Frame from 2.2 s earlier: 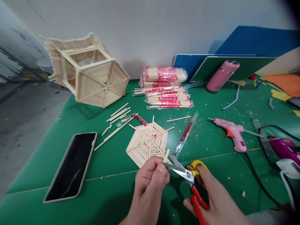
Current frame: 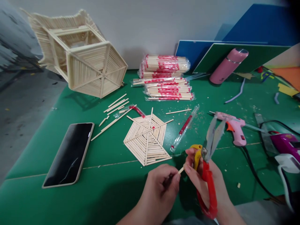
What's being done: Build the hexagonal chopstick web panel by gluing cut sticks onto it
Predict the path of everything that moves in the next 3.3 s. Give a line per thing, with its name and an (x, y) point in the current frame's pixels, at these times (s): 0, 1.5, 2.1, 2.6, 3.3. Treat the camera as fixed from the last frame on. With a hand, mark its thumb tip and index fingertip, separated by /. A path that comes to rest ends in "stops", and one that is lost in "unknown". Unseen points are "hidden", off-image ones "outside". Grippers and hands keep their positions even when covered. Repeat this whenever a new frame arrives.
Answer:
red and yellow handled scissors: (205, 160) (193, 171) (195, 175) (196, 178) (198, 169)
cut wooden chopstick: (180, 171) (171, 154) (179, 155) (179, 153) (181, 141)
left hand: (181, 174)/(182, 187) (166, 159)/(174, 163) (176, 161)/(182, 175) (176, 158)/(179, 173) (155, 140)/(157, 151)
right hand: (184, 160)/(186, 153) (190, 187)/(191, 172) (198, 203)/(185, 177) (201, 207)/(185, 183) (197, 190)/(189, 185)

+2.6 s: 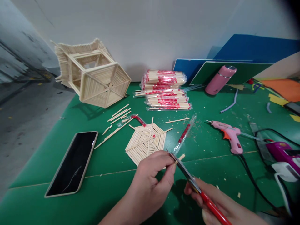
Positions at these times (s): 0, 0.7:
red and yellow handled scissors: (195, 186) (197, 176)
cut wooden chopstick: (178, 160) (181, 149)
left hand: (175, 164)/(178, 179) (156, 148)/(158, 158)
right hand: (200, 214)/(186, 192) (195, 197)/(189, 194)

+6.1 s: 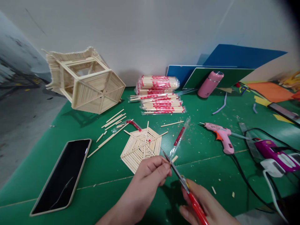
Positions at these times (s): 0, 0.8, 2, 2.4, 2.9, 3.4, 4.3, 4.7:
red and yellow handled scissors: hidden (185, 185) (184, 179) stops
cut wooden chopstick: (172, 162) (172, 161) (169, 156) (169, 157) (169, 157) (169, 157) (169, 156) (173, 156)
left hand: (171, 165)/(170, 179) (170, 163)/(170, 180) (170, 158)/(169, 168) (168, 159)/(168, 172) (168, 159)/(164, 177) (164, 162)/(166, 173) (170, 158)/(166, 173) (173, 158)/(171, 175)

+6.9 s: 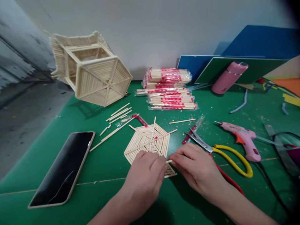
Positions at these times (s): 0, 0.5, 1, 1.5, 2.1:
cut wooden chopstick: (167, 162) (164, 161) (156, 155) (167, 169) (163, 175)
short chopstick offcut: hidden (168, 162) (189, 145) (171, 168) (165, 173)
left hand: (164, 166)/(165, 171) (160, 168)/(160, 179) (158, 160)/(161, 158) (164, 171)/(168, 172) (161, 175)/(165, 179)
right hand: (175, 163)/(168, 161) (170, 164)/(171, 170) (192, 151)/(185, 147) (178, 173)/(171, 171) (169, 178)/(166, 180)

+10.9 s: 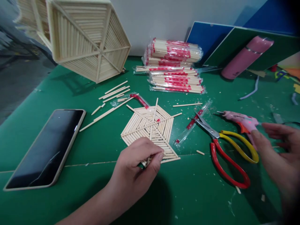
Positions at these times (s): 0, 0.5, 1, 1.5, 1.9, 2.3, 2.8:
cut wooden chopstick: (147, 162) (163, 156) (159, 157) (158, 157) (162, 156) stops
left hand: (161, 157)/(167, 159) (162, 156)/(167, 163) (148, 151)/(154, 147) (149, 156)/(157, 154) (152, 171)/(162, 166) (158, 172)/(166, 164) (158, 170)/(166, 162)

